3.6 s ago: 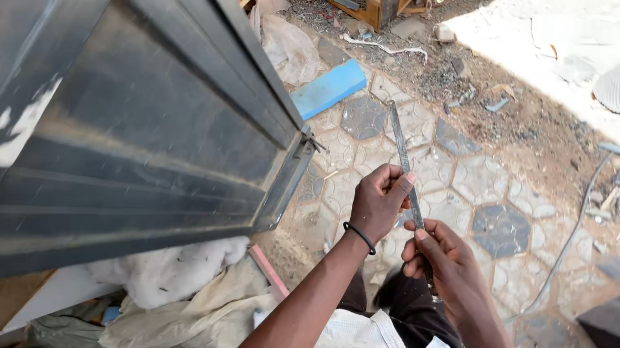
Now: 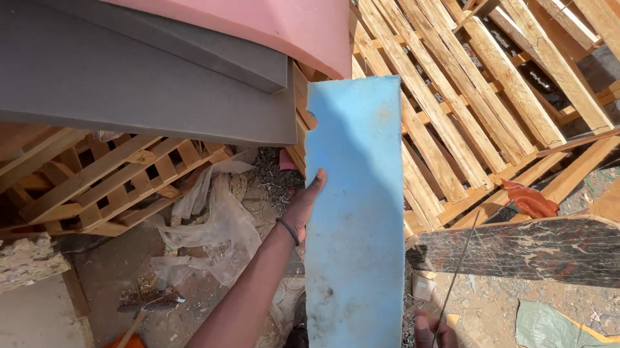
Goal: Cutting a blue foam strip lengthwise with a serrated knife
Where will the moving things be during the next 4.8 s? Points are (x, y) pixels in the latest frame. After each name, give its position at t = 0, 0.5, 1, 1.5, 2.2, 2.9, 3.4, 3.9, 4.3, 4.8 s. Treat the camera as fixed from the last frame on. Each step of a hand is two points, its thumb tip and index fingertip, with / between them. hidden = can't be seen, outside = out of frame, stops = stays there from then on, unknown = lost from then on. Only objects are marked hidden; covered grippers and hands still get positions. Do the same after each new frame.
serrated knife blade: (455, 276) (419, 226) (372, 204) (357, 146) (357, 162) (358, 185) (359, 207) (362, 232) (369, 265) (360, 256)
wide blue foam slab: (355, 217) (355, 250) (351, 251) (354, 247) (354, 245) (350, 242) (349, 244) (352, 247) (357, 250) (347, 250)
left hand: (322, 174)/(325, 172) (335, 203)/(312, 210) (353, 171)/(347, 149) (357, 162)/(353, 143) (351, 155)/(351, 140) (352, 157)/(355, 141) (361, 164)/(364, 153) (363, 168)/(364, 153) (369, 169)/(358, 145) (345, 172)/(361, 162)
right hand: (414, 318)/(417, 324) (417, 289)/(409, 283) (374, 252)/(379, 224) (362, 183)/(362, 160) (361, 192)/(358, 172) (365, 212)/(360, 190) (364, 238)/(362, 212) (365, 267)/(363, 239) (371, 310)/(371, 275) (361, 296)/(363, 264)

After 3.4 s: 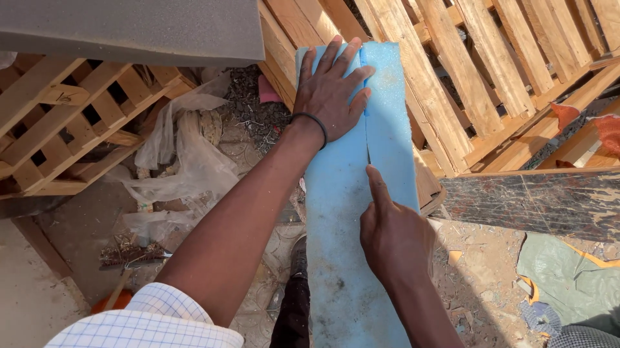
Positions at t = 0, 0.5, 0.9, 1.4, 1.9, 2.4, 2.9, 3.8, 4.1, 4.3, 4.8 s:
serrated knife blade: (368, 157) (372, 193) (380, 234) (368, 224) (362, 234) (367, 277) (356, 294) (354, 291) outside outside outside
wide blue foam slab: (351, 203) (354, 206) (361, 208) (348, 207) (343, 208) (348, 211) (339, 225) (328, 233) (341, 243) (351, 245) (331, 240)
left hand: (370, 89)/(373, 70) (371, 95)/(374, 70) (380, 96)/(364, 58) (345, 103)/(367, 86) (335, 115)/(369, 88) (355, 134)/(352, 113) (349, 193)/(351, 165) (341, 191)/(349, 163) (357, 198)/(353, 174) (374, 270)/(346, 258) (356, 255)/(347, 242)
right hand: (376, 203)/(371, 164) (377, 244)/(372, 203) (384, 296)/(383, 248) (370, 277)/(372, 236) (364, 288)/(365, 244) (375, 343)/(373, 299) (358, 330)/(363, 320) (351, 331)/(357, 328) outside outside outside

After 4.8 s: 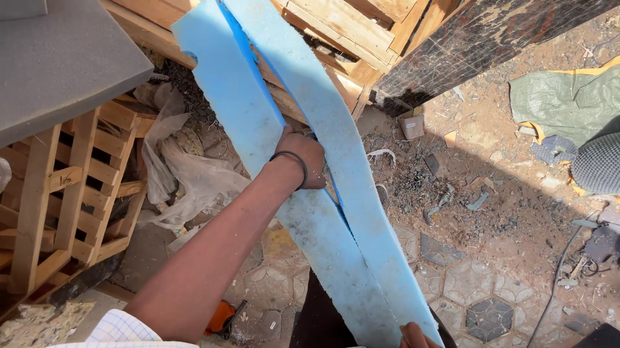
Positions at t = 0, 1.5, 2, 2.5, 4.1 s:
serrated knife blade: (397, 322) (380, 306) (426, 288) (484, 266) outside
wide blue foam slab: (295, 179) (292, 176) (291, 166) (280, 162) outside
left hand: (320, 179)/(309, 173) (348, 235)/(336, 232) (379, 288)/(358, 263) (376, 319)/(351, 273) outside

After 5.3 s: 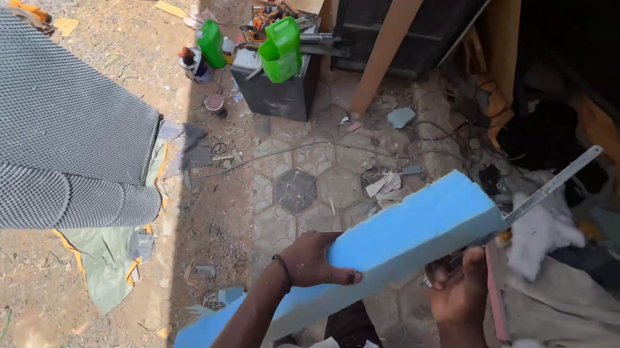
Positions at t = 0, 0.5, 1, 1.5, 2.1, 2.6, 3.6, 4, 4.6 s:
serrated knife blade: (547, 189) outside outside outside outside outside outside outside outside
narrow blue foam strip: (349, 266) (518, 192) (587, 108) outside outside outside outside outside outside
left hand: (358, 276)/(345, 251) (523, 205)/(504, 186) (571, 119)/(561, 96) outside outside outside outside outside outside
right hand: (474, 250)/(462, 230) outside outside outside outside outside outside outside outside

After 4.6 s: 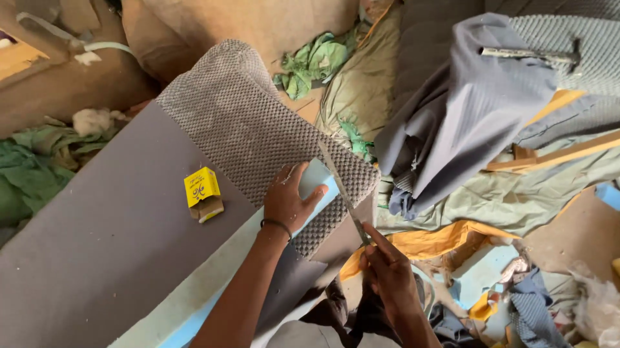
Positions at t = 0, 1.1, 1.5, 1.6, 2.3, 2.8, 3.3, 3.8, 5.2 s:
serrated knife blade: (343, 191) (329, 170) (345, 220) (340, 206) (307, 159) (295, 168) (331, 247) (333, 195) (306, 261)
narrow blue foam strip: (213, 280) (210, 290) (209, 287) (205, 289) (197, 298) (198, 299) (191, 305) (215, 279) (206, 289)
left hand: (324, 189)/(308, 165) (325, 190)/(309, 167) (322, 188)/(308, 168) (322, 189)/(308, 169) (321, 188)/(304, 173) (323, 190)/(304, 174) (294, 234)/(272, 193) (316, 205)/(300, 180) (313, 198)/(299, 178)
right hand: (369, 248)/(367, 225) (353, 216)/(350, 197) (361, 264)/(360, 235) (360, 257)/(356, 228) (331, 212)/(330, 192) (325, 221)/(320, 202) (357, 294)/(355, 268) (341, 232)/(340, 212) (320, 298)/(315, 268)

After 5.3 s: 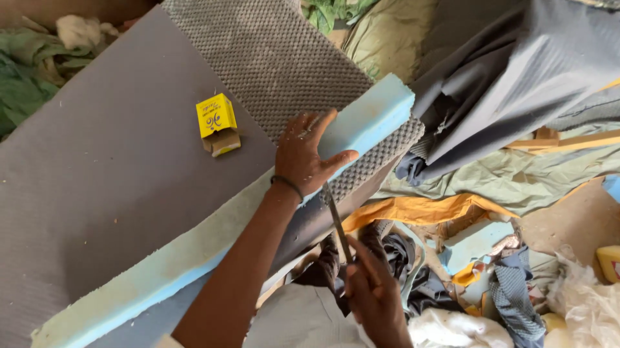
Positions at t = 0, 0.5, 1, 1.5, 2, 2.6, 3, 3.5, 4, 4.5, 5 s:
serrated knife blade: (336, 220) (379, 189) (356, 173) (339, 174) (328, 187) (336, 231) (313, 237) (291, 257) (270, 273) (265, 243) (245, 259)
narrow blue foam strip: (223, 227) (258, 208) (267, 204) (266, 202) (272, 200) (283, 194) (296, 188) (284, 196) (282, 200) (278, 202) (270, 209)
left hand: (353, 153)/(332, 110) (334, 169)/(315, 137) (334, 166)/(314, 137) (337, 164)/(316, 137) (338, 162)/(320, 136) (291, 212)/(268, 183) (289, 206)/(269, 178) (291, 208)/(272, 181) (291, 208)/(274, 179) (247, 234)/(235, 215) (245, 230)/(231, 213)
right hand: (352, 267)/(349, 235) (390, 234)/(387, 204) (370, 223)/(365, 195) (354, 217)/(347, 192) (340, 224)/(331, 197) (358, 278)/(348, 248) (328, 295)/(327, 263) (301, 312)/(302, 278) (278, 328)/(277, 287) (271, 280)/(271, 250) (248, 291)/(253, 261)

